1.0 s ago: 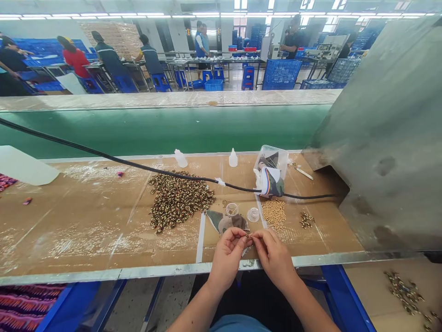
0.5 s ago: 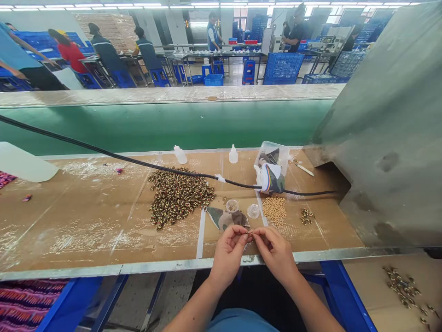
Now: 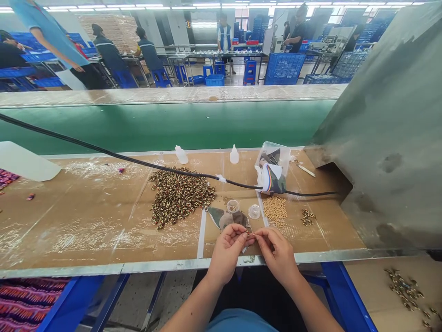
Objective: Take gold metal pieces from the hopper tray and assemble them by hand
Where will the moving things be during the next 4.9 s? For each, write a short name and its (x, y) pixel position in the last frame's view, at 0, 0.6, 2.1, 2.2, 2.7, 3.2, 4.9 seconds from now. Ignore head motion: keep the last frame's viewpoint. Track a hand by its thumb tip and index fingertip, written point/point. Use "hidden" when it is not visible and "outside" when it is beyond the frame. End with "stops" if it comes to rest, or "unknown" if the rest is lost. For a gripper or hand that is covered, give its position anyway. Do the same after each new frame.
left hand: (249, 233)/(244, 232) (252, 235)/(246, 234) (250, 234)/(245, 233) (251, 235)/(245, 234) (252, 236)/(246, 236) (250, 236)/(246, 235) (179, 225)/(183, 224)

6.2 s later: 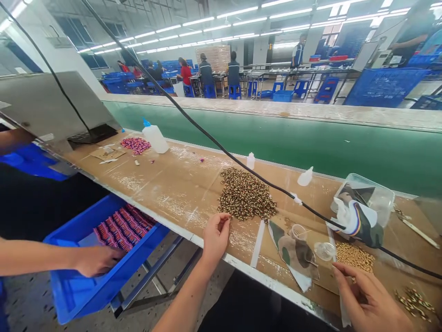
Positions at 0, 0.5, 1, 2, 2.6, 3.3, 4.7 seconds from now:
small gold metal piece: (229, 218) (231, 220) (258, 231) (284, 242) stops
thin glue applicator stick: (311, 263) (311, 263) (313, 258) (317, 249) (297, 244) (295, 245) (299, 242)
left hand: (227, 221)/(228, 217) (230, 222)/(229, 219) (258, 232)/(257, 230) (287, 243)/(280, 242) stops
right hand: (339, 275)/(335, 268) (329, 269)/(326, 262) (314, 236)/(312, 230) (323, 239)/(319, 244) (315, 246)/(311, 252) (310, 246)/(308, 251) (315, 234)/(310, 237)

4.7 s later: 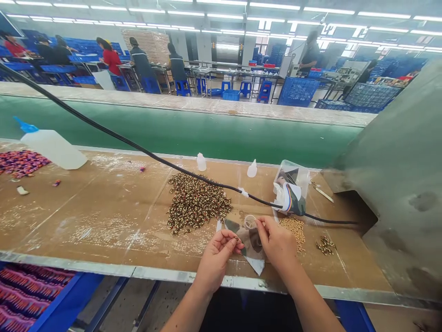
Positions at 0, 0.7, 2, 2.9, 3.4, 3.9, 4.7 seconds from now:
small gold metal piece: (237, 239) (237, 239) (238, 240) (239, 241) hidden hidden (262, 249)
thin glue applicator stick: (251, 231) (248, 235) (254, 229) (266, 241) stops
right hand: (260, 220)/(259, 224) (258, 234)/(256, 238) (263, 231)/(259, 230) (310, 251)/(305, 253) (304, 251)/(300, 248) (307, 253)/(303, 252) (274, 256)/(268, 256)

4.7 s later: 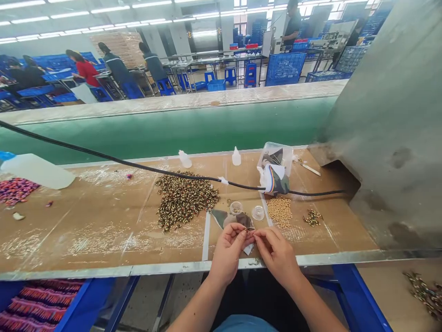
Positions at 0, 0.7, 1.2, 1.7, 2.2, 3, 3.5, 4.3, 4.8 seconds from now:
left hand: (248, 231)/(243, 230) (247, 231)/(244, 231) (249, 232)/(245, 232) (251, 234)/(248, 233) (251, 233)/(247, 233) (254, 236)/(250, 236) stops

